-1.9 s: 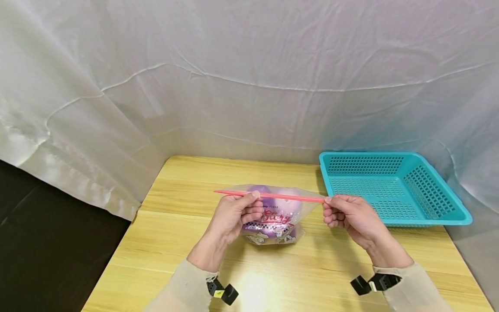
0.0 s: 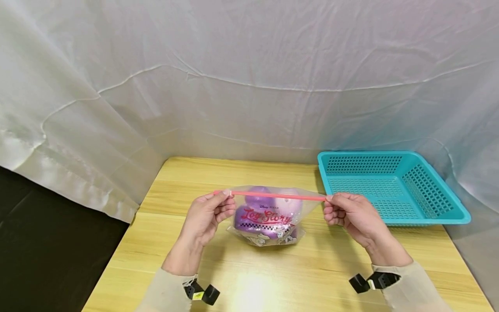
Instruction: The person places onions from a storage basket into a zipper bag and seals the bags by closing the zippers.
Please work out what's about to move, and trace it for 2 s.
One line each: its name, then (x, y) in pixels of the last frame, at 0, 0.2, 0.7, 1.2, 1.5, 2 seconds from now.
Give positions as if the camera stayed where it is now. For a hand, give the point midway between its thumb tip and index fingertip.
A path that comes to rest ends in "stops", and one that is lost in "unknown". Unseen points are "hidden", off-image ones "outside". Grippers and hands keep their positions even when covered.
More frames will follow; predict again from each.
clear zipper bag of purple onions: (267, 218) (266, 218) (251, 225) (247, 216) (247, 211) hidden
left hand: (230, 194) (224, 194) (200, 201) (206, 178) (215, 179) unknown
right hand: (326, 201) (325, 201) (313, 213) (295, 183) (293, 173) unknown

